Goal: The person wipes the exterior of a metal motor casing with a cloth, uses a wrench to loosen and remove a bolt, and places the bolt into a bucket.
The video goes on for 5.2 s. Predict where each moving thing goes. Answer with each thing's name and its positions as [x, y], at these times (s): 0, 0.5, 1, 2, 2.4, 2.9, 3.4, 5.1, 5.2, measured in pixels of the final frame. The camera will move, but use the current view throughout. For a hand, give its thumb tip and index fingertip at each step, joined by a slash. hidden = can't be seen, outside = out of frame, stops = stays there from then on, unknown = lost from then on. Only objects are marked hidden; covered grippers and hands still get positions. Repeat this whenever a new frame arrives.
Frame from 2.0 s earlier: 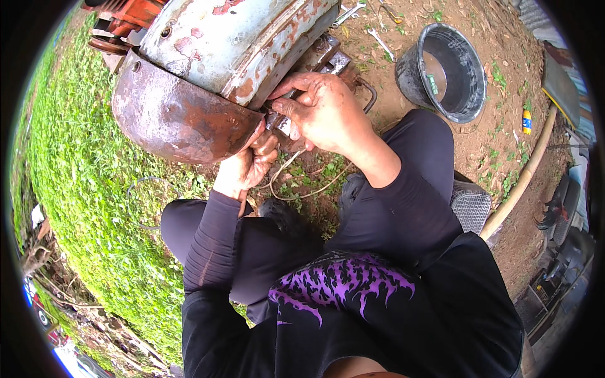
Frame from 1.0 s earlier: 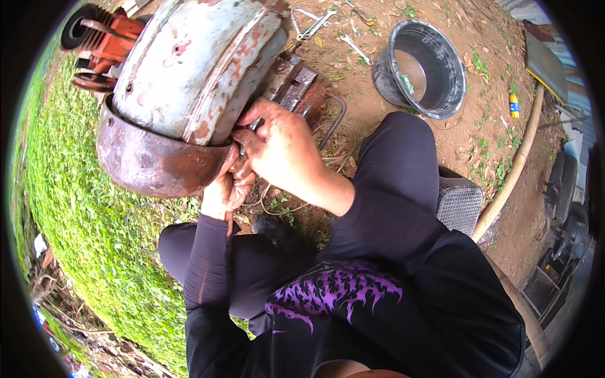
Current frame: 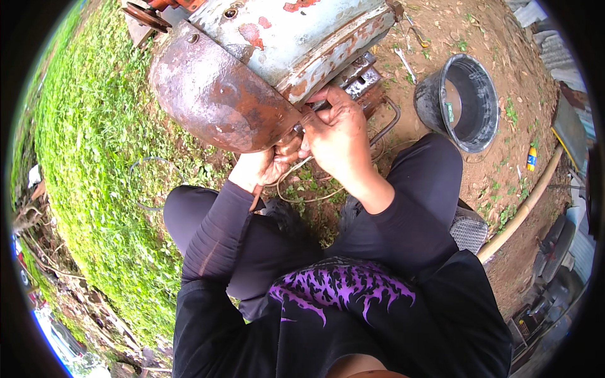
silver open-end wrench: [406, 64] [406, 64] [406, 64] [395, 61] [414, 31] [341, 109] [334, 100] [347, 114] [339, 100]
rusty long-handled wrench: [259, 190] [259, 190] [261, 191] [267, 199] [261, 191] [256, 185] [255, 186] [251, 180] [251, 179]
left hand: [287, 116]/[284, 128] [279, 117]/[286, 127] [284, 119]/[283, 127] [282, 129]/[284, 132] [286, 129]/[284, 128] [281, 118]/[288, 126] [282, 118]/[288, 127] [288, 125]/[289, 125] [289, 123]/[286, 125]
right hand: [299, 110]/[300, 104] [314, 108]/[313, 98] [315, 106]/[319, 102] [398, 64]/[400, 67] [419, 40]/[412, 38] [367, 114]/[357, 106] [354, 98]/[350, 92] [360, 118]/[351, 109] [355, 102]/[349, 95]

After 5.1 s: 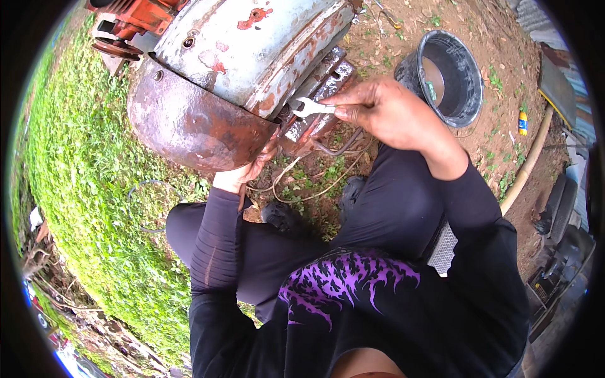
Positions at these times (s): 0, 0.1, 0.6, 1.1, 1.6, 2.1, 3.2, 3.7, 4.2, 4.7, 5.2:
silver open-end wrench: [326, 110] [316, 97] [312, 100] [302, 128] [285, 162] [309, 104] [301, 134] [311, 143] [315, 112] [322, 122] [298, 127]
left hand: [270, 132]/[271, 131] [270, 129]/[268, 131] [268, 132]/[271, 128] [272, 134]/[272, 131] [263, 134]/[270, 129] [260, 128]/[275, 127] [262, 132]/[276, 129] [270, 132]/[273, 135] [265, 126]/[278, 107] [262, 124]/[279, 103] [271, 126]/[266, 142]
right hand: [337, 114]/[326, 106] [329, 98]/[323, 92] [325, 98]/[329, 99] [306, 134]/[312, 153] [290, 170]/[285, 185] [322, 103]/[319, 103] [308, 139]/[309, 157] [320, 153]/[309, 161] [319, 110]/[327, 127] [329, 119]/[337, 139] [309, 131]/[307, 154]

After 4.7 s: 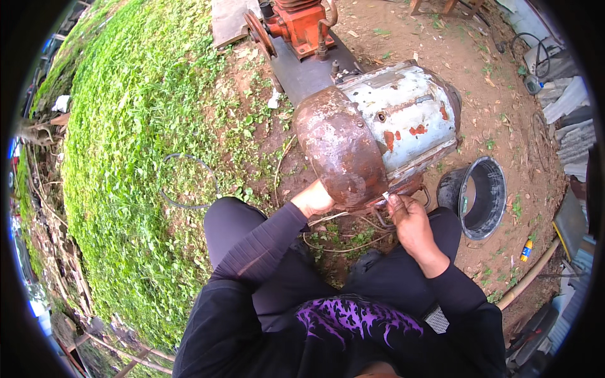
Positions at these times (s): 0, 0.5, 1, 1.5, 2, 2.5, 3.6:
silver open-end wrench: [388, 198] [370, 193] [504, 175] hidden hidden hidden hidden
left hand: [347, 177]/[364, 168] [348, 181]/[337, 191] [344, 183]/[342, 190] [322, 186]/[324, 182] [310, 189]/[312, 179] [300, 186]/[302, 172] [314, 206]/[313, 203]
right hand: [393, 197]/[392, 214] [376, 199]/[365, 215] [501, 181]/[494, 184] [462, 194]/[459, 194] [455, 191]/[448, 194] [451, 205]/[449, 206] [472, 194]/[465, 195]

